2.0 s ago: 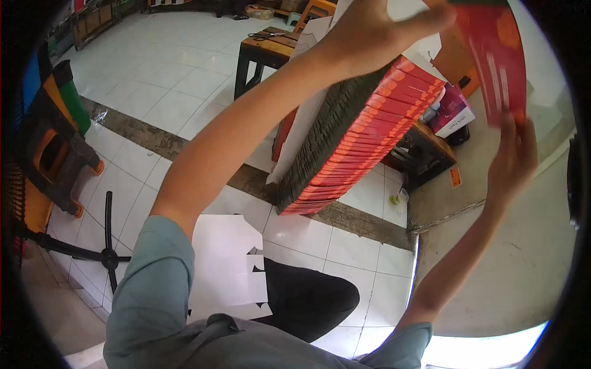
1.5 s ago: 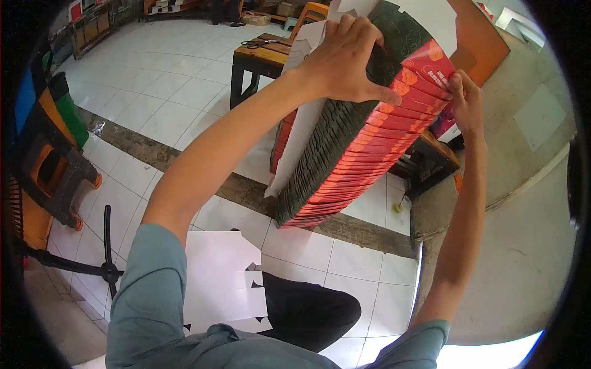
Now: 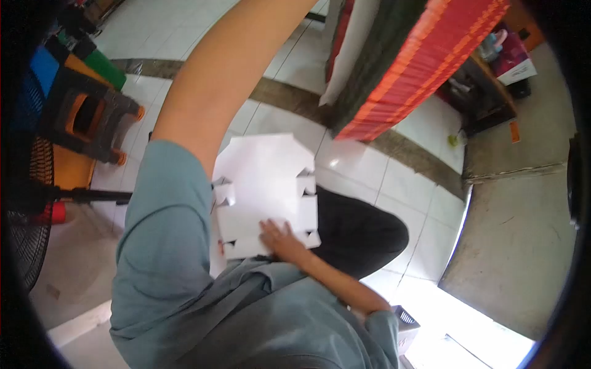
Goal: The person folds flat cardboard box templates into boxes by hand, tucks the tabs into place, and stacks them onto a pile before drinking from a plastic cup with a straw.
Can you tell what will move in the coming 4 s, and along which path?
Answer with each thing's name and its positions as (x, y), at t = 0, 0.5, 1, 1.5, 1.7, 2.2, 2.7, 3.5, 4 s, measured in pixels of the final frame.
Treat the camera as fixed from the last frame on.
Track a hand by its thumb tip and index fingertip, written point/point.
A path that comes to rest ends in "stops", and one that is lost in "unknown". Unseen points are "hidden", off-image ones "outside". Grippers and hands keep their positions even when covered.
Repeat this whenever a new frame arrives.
red and green cardboard box: (271, 188) (269, 190) (303, 215) (343, 269) (348, 270) (350, 249) (340, 250) (319, 249) (318, 206)

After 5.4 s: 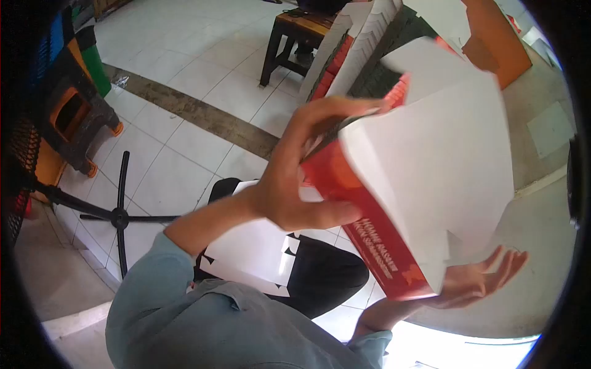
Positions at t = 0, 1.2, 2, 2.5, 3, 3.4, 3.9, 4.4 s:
red and green cardboard box: (411, 189) (438, 26) (447, 45) (446, 51) (454, 59) (448, 56) (450, 52) (451, 48)
red and green cardboard box: (251, 247) (251, 247) (251, 247) (251, 247) (251, 247) (251, 247) (259, 233) (312, 228)
left hand: (358, 223)/(367, 109) (438, 56)/(421, 21) (444, 42)/(426, 8) (456, 55)/(439, 23) (459, 74)/(448, 37) (360, 228)/(368, 202) (232, 266)/(233, 263) (299, 274)/(293, 270)
right hand: (471, 275)/(505, 248) (462, 31)/(460, 37) (507, 50)/(498, 42) (479, 61)/(462, 53) (484, 77)/(468, 63) (493, 87)/(473, 73) (494, 92)/(484, 85) (298, 271)/(364, 235)

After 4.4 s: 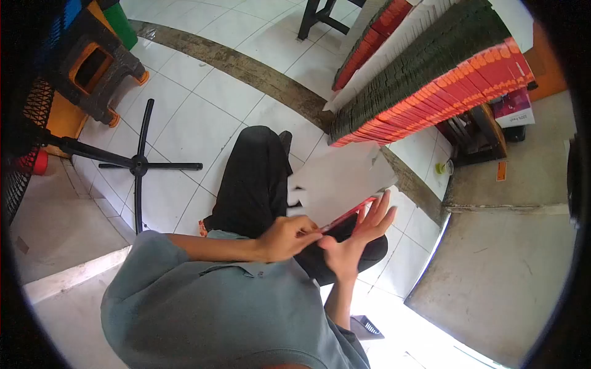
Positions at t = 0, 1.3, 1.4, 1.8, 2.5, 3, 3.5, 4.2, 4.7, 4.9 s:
red and green cardboard box: (340, 189) (360, 197) (351, 237) (319, 233) (322, 218) (311, 242) (303, 240) (330, 223) (332, 220) (336, 213)
left hand: (317, 238)/(312, 232) (316, 224)/(309, 231) (315, 247)/(307, 249) (330, 235)/(347, 201) (308, 247)/(314, 236) (295, 249)/(307, 245) (309, 234)/(311, 229) (350, 219)/(354, 213) (349, 213)/(355, 203) (350, 212)/(356, 203)
right hand: (318, 236)/(395, 207) (378, 241)/(388, 220) (382, 234)/(393, 212) (334, 243)/(335, 227) (373, 240)/(390, 233) (314, 272)/(328, 258) (321, 250)/(337, 232) (327, 252)/(351, 250) (326, 252)/(344, 245) (330, 238)/(343, 234)

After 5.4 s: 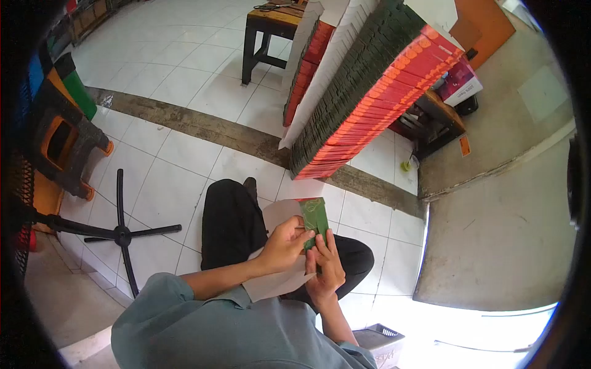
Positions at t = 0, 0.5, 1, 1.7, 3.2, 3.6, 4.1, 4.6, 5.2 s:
red and green cardboard box: (300, 232) (289, 220) (287, 227) (503, 81) (428, 4) (446, 19) (445, 32) (423, 18) outside
tall stack of nested red and green boxes: (365, 101) (365, 101) (365, 101) (365, 101) (365, 101) (365, 101) (365, 101) (365, 101) (355, 81)
left hand: (310, 234)/(316, 227) (299, 227)/(303, 217) (293, 235)/(299, 230) (405, 3)/outside (420, 15)/outside (431, 21)/outside (431, 19)/outside (393, 72)/(366, 35) (319, 144)/(297, 114)
right hand: (305, 252)/(313, 248) (297, 241)/(304, 235) (320, 255)/(327, 241) (475, 144)/(481, 142) (425, 2)/(425, 2) (487, 28)/(475, 23) (477, 35)/(449, 27) (471, 71)/(449, 57) (346, 128)/(358, 119)

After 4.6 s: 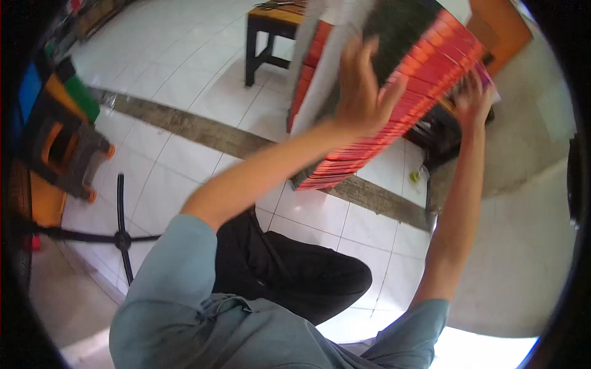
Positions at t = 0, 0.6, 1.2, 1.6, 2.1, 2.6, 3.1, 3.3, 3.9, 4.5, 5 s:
red and green cardboard box: (443, 18) outside (431, 8) outside (436, 10) outside outside outside hidden hidden hidden
tall stack of nested red and green boxes: (379, 106) (361, 89) (371, 102) (363, 98) (366, 99) (352, 79) (345, 79) (331, 149) stops
black drinking straw: (441, 173) (441, 173) (441, 173) (441, 173) (441, 173) (441, 173) (441, 173) (441, 173) (441, 173) (422, 163) (419, 162)
left hand: (404, 87)/(370, 39) (320, 158)/(296, 125) (301, 154)/(287, 134) (291, 143)/(298, 146) (287, 131)/(291, 131) (283, 120)/(292, 124) (280, 118)/(285, 120) (277, 125)/(274, 123) (234, 218)/(220, 199) (237, 239)/(223, 220) unknown
right hand: (493, 85)/(469, 66) (349, 143)/(364, 132) (377, 160)/(370, 152) (356, 152)/(341, 151) (350, 149)/(336, 147) (346, 142)/(334, 144) (352, 152)/(340, 156) (337, 215)/(347, 211) (367, 273)/(380, 275) (416, 174)/(430, 172) (413, 176)/(424, 171)

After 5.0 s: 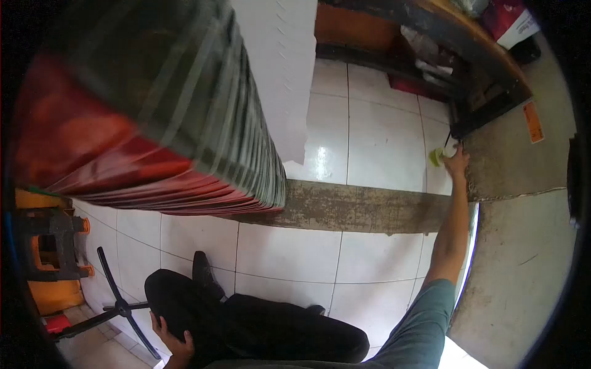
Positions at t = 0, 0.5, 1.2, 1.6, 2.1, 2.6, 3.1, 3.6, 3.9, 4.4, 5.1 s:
clear plastic cup with green drink: (443, 154) (425, 184) outside outside hidden hidden hidden hidden hidden hidden hidden
black drinking straw: (448, 139) (435, 163) hidden hidden hidden hidden hidden hidden hidden hidden hidden
right hand: (440, 156)/(455, 145) (427, 183)/(435, 185) outside unknown

